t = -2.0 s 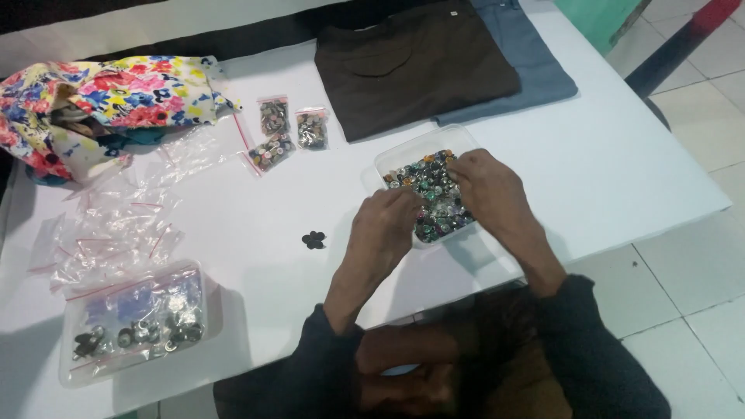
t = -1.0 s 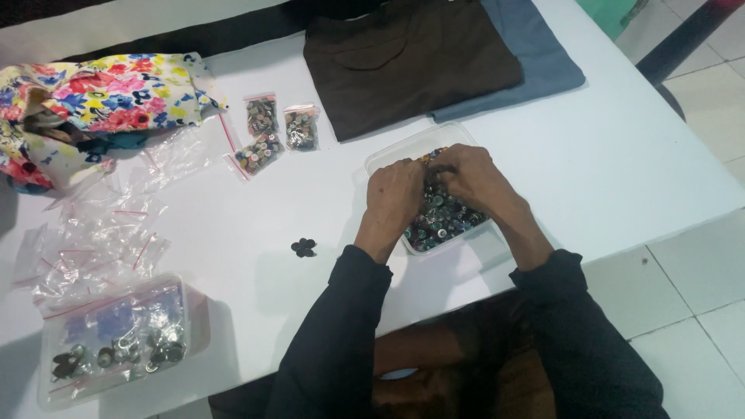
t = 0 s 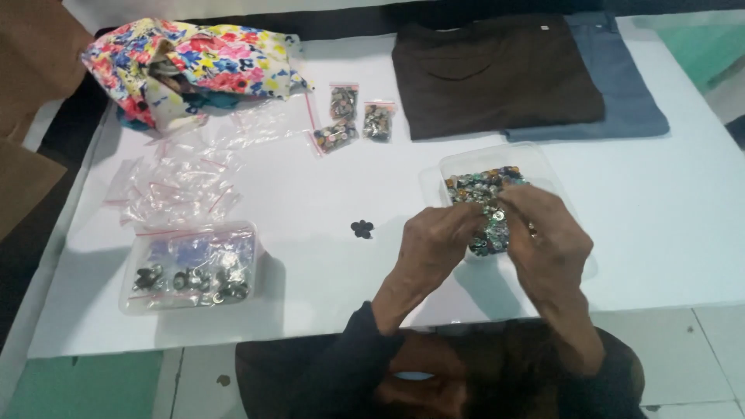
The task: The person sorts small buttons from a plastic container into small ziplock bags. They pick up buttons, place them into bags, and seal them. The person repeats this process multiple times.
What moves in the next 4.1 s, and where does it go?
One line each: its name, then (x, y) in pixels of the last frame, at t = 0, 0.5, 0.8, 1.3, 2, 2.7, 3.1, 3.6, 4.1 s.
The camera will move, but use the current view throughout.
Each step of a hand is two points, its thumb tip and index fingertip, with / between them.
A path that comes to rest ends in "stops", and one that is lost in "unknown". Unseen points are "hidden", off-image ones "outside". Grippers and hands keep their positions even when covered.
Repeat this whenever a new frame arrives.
small clear ziplock bag: hidden hidden hidden hidden hidden hidden (231, 207) (232, 190) (322, 245)
bunch of black buttons: (362, 229) (362, 229) (355, 244) (341, 253) (316, 264) stops
left hand: (477, 221)/(480, 217) (345, 251)/(344, 246) (340, 262)/(331, 236) (336, 269)/(329, 246) (261, 258)/(236, 228) (229, 263)/(203, 240) (257, 264)/(223, 237) (265, 265)/(228, 234) (305, 260)/(297, 239)
right hand: (503, 202)/(502, 195) (358, 254)/(354, 247) (354, 258)/(359, 227) (336, 262)/(341, 232) (228, 224)/(206, 199) (243, 208)/(235, 199) (252, 202)/(246, 191) (254, 174)/(252, 173) (351, 246)/(351, 233)

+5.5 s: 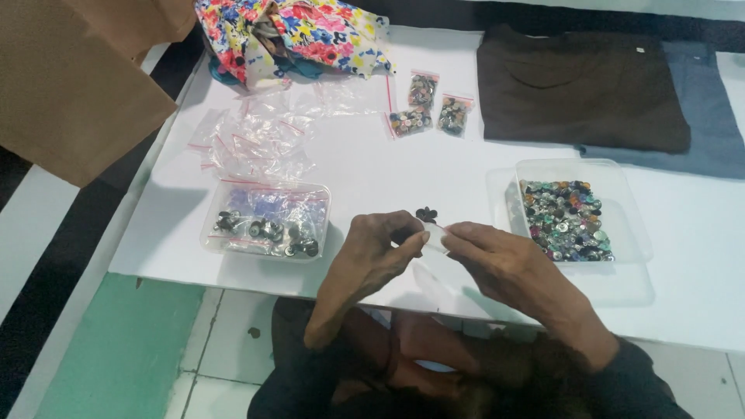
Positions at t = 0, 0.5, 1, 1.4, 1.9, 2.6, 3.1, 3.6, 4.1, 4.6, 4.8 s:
small clear ziplock bag: (432, 242) (448, 244) (436, 242) (383, 224) (391, 225) (387, 226) (387, 221) (389, 218) (380, 218) (388, 220) (379, 218)
bunch of black buttons: (426, 215) (426, 215) (426, 215) (426, 215) (422, 218) (421, 221) (417, 219) (411, 223) (412, 228) (384, 238) (375, 234)
left hand: (431, 230)/(426, 237) (438, 260)/(443, 254) (426, 247)/(430, 246) (368, 220)/(378, 216) (382, 218)/(390, 214) (377, 220)/(387, 209) (377, 216)/(384, 208) (384, 214)/(391, 204) (370, 214)/(377, 204) (376, 219)/(387, 203) (368, 217)/(378, 199)
right hand: (458, 248)/(430, 240) (461, 259)/(450, 258) (446, 253)/(441, 249) (450, 223)/(445, 203) (441, 226)/(439, 212) (438, 206)/(430, 190) (443, 220)/(437, 212) (409, 198)/(400, 185) (426, 223)/(417, 215) (403, 199)/(394, 192) (408, 199)/(400, 185)

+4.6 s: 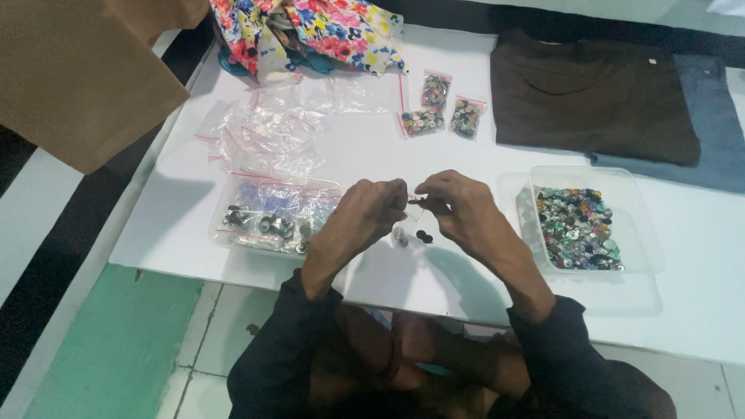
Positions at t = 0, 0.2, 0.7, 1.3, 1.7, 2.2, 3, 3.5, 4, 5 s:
small clear ziplock bag: (406, 219) (399, 216) (394, 215) (405, 217) (421, 207) (414, 218) (407, 218) (300, 227) (307, 229) (293, 225)
bunch of black buttons: (402, 236) (393, 232) (390, 232) (400, 233) (418, 220) (409, 231) (394, 245) hidden hidden hidden
left hand: (395, 217)/(406, 201) (386, 215)/(398, 197) (384, 217)/(391, 205) (398, 215)/(403, 202) (431, 206)/(425, 194) (419, 191)/(415, 195) (381, 207)/(387, 211) (281, 200)/(272, 181) (294, 229)/(309, 192) (284, 194)/(285, 173)
right hand: (424, 198)/(415, 191) (428, 198)/(421, 184) (435, 217)/(429, 207) (410, 218)/(410, 204) (435, 206)/(437, 165) (424, 192)/(422, 191) (409, 189)/(408, 178) (295, 276)/(290, 239) (293, 277)/(304, 230) (280, 286)/(282, 225)

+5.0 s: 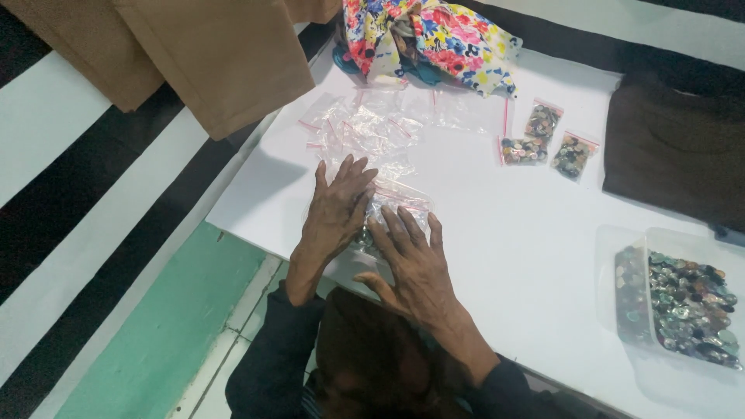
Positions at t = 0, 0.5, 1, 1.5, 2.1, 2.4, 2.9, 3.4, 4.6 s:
small clear ziplock bag: (369, 221) (366, 221) (382, 209) stops
left hand: (375, 191)/(379, 171) (373, 184)/(381, 167) (383, 187)/(382, 172) (656, 325)/(668, 310) (695, 271)/(707, 265) (739, 272)/outside (729, 265)/(744, 255) (727, 261)/(743, 256) (557, 236)/(568, 222)
right hand: (355, 277)/(368, 221) (358, 277)/(372, 218) (402, 268)/(420, 222) (711, 270)/(713, 253) outside/(732, 265) outside outside/(740, 289) outside (566, 244)/(578, 229)

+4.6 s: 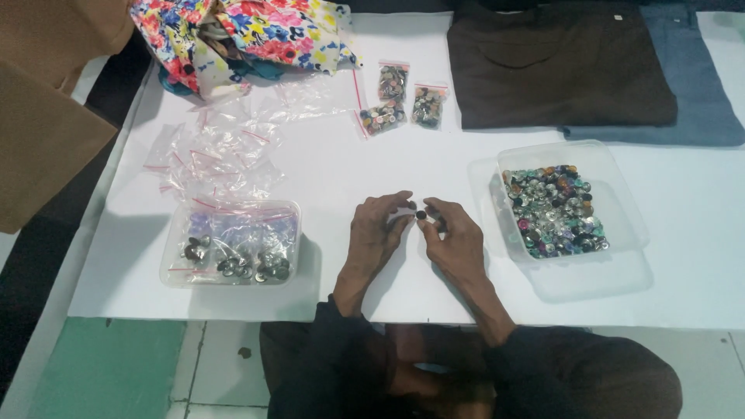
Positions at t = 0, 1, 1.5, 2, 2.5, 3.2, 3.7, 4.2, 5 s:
left hand: (411, 214)/(414, 199) (405, 212)/(417, 208) (409, 217)/(416, 200) (439, 218)/(437, 196) (526, 219)/(548, 209) (538, 210)/(551, 205) (557, 208)/(561, 196) (561, 199)/(567, 197) (562, 201)/(565, 196)
right hand: (420, 220)/(427, 201) (421, 216)/(419, 209) (424, 217)/(427, 202) (454, 239)/(454, 215) (568, 240)/(560, 228) (578, 225)/(570, 222) (585, 213)/(573, 202) (586, 203)/(579, 190) (594, 196)/(587, 181)

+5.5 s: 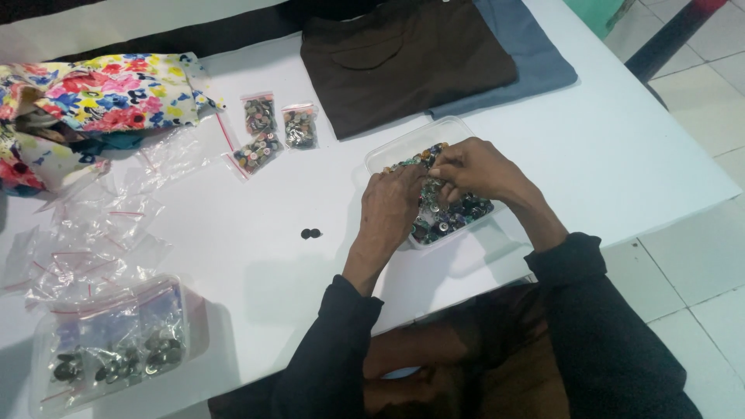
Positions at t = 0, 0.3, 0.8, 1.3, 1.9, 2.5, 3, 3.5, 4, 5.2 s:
few small dark buttons: hidden hidden hidden hidden hidden hidden hidden (436, 177) (429, 170) (308, 255)
left hand: (419, 181)/(425, 174) (419, 181)/(422, 174) (420, 179)/(422, 175) (421, 179)/(423, 176) (424, 183)/(426, 178) (427, 184)/(428, 179) (429, 183)/(428, 179) (428, 183)/(428, 178) (422, 178)/(425, 176) (301, 263)/(296, 254)
right hand: (434, 175)/(429, 174) (435, 173)/(427, 169) (440, 193)/(437, 187) (453, 190)/(447, 188) (451, 180)/(437, 178) (466, 179)/(457, 177) (451, 188)/(452, 184) (446, 180)/(433, 170) (432, 176)/(422, 165) (320, 255)/(320, 244)

